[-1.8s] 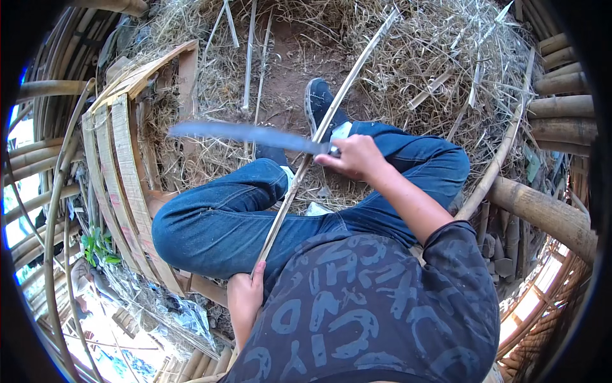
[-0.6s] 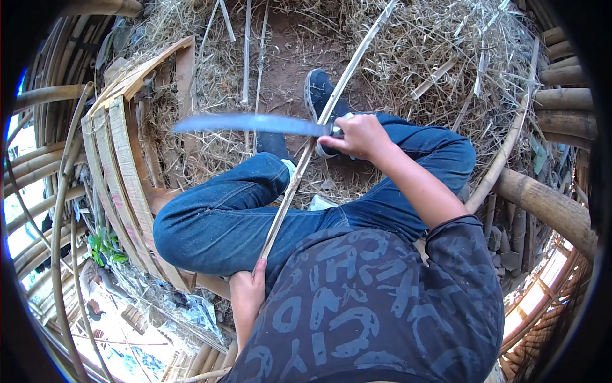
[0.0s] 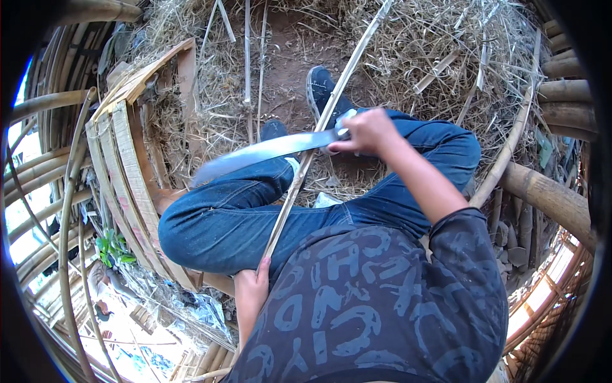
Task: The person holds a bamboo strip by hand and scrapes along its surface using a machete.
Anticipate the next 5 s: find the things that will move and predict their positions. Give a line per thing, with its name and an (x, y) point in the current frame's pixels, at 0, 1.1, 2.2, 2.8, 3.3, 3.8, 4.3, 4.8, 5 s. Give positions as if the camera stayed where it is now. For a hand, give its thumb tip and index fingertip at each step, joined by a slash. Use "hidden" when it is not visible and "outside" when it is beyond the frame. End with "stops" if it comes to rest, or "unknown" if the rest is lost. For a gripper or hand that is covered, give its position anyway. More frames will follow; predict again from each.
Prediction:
machete: (275, 147) (277, 125) (291, 116) (285, 105) (352, 39) (266, 124) (262, 131) (263, 130) (258, 139)
long bamboo strip: (308, 156) (310, 155) (312, 149) (313, 146) (316, 143) (310, 152) (311, 149) (315, 160) (320, 151)
left hand: (265, 258)/(258, 282) (266, 257)/(258, 280) (267, 255)/(259, 277) (267, 257)/(260, 279) (267, 258)/(259, 282) (266, 256)/(258, 283) (267, 256)/(260, 282) (271, 263)/(262, 278) (275, 265)/(263, 280)
right hand: (332, 143)/(353, 128) (335, 128)/(358, 116) (349, 118)/(371, 108) (347, 110)/(367, 101) (385, 84)/(402, 94) (320, 168)/(338, 160) (321, 166)/(342, 161) (327, 170)/(345, 165) (327, 174)/(347, 168)

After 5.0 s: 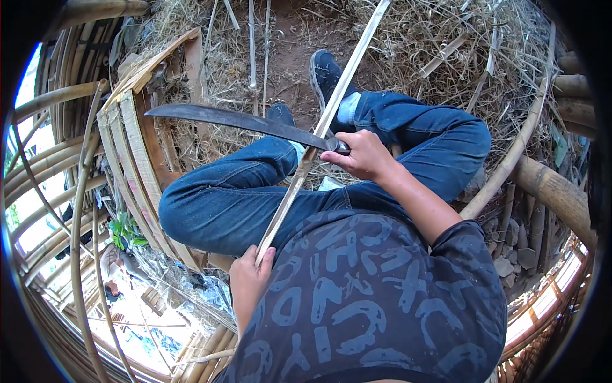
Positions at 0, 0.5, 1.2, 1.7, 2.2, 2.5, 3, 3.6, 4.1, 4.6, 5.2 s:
machete: (253, 123) (281, 154) (259, 141) (301, 132) (277, 127) (296, 119) (277, 115) (321, 74) (292, 99) (326, 79) (296, 94)
long bamboo strip: (318, 134) (321, 147) (317, 139) (312, 146) (312, 143) (312, 141) (316, 138) (317, 133) (317, 140) (323, 140) (323, 136)
right hand: (321, 157)/(344, 151) (340, 173)/(365, 166) (318, 163)/(344, 155) (355, 151)/(379, 145) (332, 143)/(359, 136) (350, 136)/(375, 130) (330, 130)/(358, 127) (363, 111)/(385, 113) (346, 118)/(370, 117) (378, 93)/(405, 91) (352, 100)/(379, 96)

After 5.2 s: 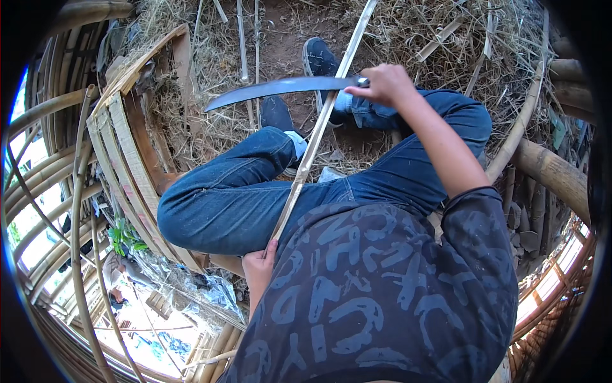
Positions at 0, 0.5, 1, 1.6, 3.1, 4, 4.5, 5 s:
machete: (291, 84) (306, 67) (355, 14) (381, 30) (347, 52) (245, 120) (250, 102) (242, 71)
long bamboo strip: (320, 126) (326, 123) (332, 119) (326, 133) (326, 133) (304, 140) (293, 125) (290, 116)
left hand: (274, 239)/(269, 262) (274, 239)/(269, 261) (279, 245)/(263, 247) (420, 208)/(426, 189) (291, 231)/(288, 230) (274, 263)/(262, 265) (251, 256)/(247, 259) (251, 241)/(242, 255)
right hand: (350, 88)/(376, 83) (365, 78)/(390, 74) (376, 63)/(393, 82) (363, 73)/(369, 92) (360, 124)/(375, 139) (321, 180)/(341, 174) (324, 181)/(339, 177) (312, 142)/(330, 145)

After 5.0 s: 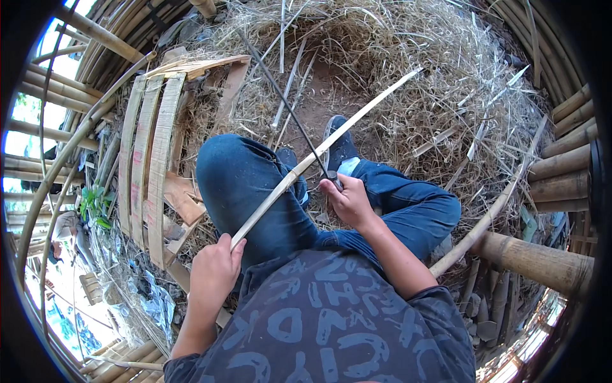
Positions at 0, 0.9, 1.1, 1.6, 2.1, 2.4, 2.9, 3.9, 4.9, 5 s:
machete: (292, 113) (382, 129) (353, 90) (269, 150) (323, 119) (405, 102) (288, 119) (370, 94) (327, 126) (367, 92)
long bamboo strip: (305, 164) (308, 167) (314, 164) (317, 174) (313, 175) (317, 181) stops
left hand: (242, 241)/(227, 253) (243, 235)/(230, 251) (245, 236)/(232, 253) (248, 235)/(235, 256) (246, 236)/(234, 255) (250, 237)/(234, 256) (250, 236)/(229, 258) stops
right hand: (320, 183)/(329, 193) (376, 156)/(383, 169) (373, 158)/(382, 172) (327, 179)/(347, 172) (365, 158)/(384, 159) (405, 149)/(411, 167) (328, 174)/(342, 176) (374, 143)/(378, 169) (355, 162)/(371, 166) (379, 146)/(390, 163)

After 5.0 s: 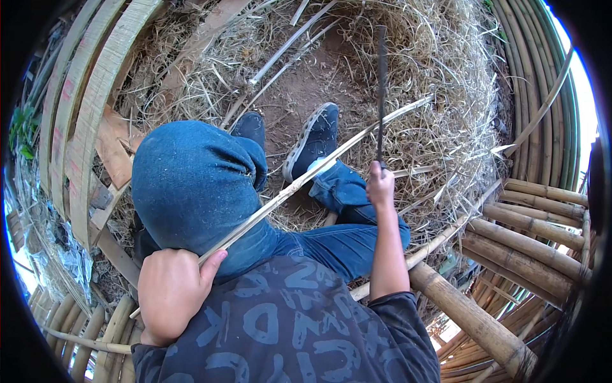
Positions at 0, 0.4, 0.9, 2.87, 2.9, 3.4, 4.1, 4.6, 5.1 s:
machete: (382, 101) (396, 119) (396, 124) (293, 115) (296, 109) (275, 130) (264, 100) (296, 108) (338, 92)
long bamboo strip: (295, 187) (300, 185) (308, 183) (300, 176) (300, 176) (293, 176) (299, 172) (294, 169) (314, 160)
right hand: (368, 162)/(368, 180) (352, 174)/(354, 178) (361, 173)/(364, 172) (316, 195)/(326, 190) (312, 191)/(321, 187) (316, 178)/(335, 170) (306, 186)/(314, 186) (337, 160)/(346, 163) (337, 164)/(333, 176)

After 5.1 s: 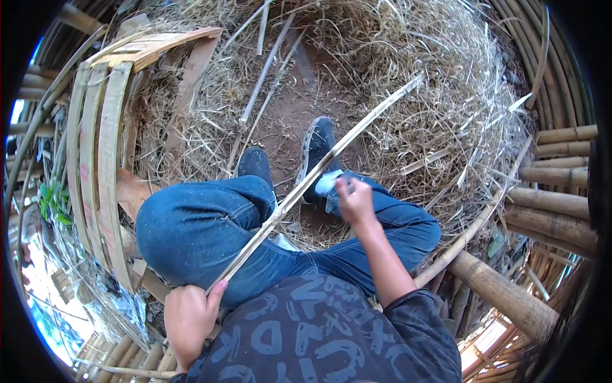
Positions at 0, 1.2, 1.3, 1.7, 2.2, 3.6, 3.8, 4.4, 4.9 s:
machete: (318, 107) (399, 128) (411, 129) (238, 142) (295, 149) (220, 158) (231, 170) (275, 161) (285, 151)
long bamboo strip: (306, 184) (309, 178) (312, 176) (308, 179) (297, 184) (303, 174) (301, 172) (306, 163) (295, 175)
left hand: (223, 284)/(203, 307) (222, 281)/(210, 308) (221, 282)/(208, 307) (220, 282)/(207, 308) (220, 280)/(205, 304) (218, 279)/(207, 304) (217, 278)/(207, 302) (213, 273)/(205, 298) (214, 273)/(205, 297)
right hand: (335, 180)/(339, 190) (392, 162)/(394, 173) (402, 161)/(402, 174) (296, 210)/(308, 205) (340, 184)/(354, 175) (288, 211)/(304, 203) (300, 200)/(317, 187) (321, 208)/(336, 201) (325, 192)/(339, 188)

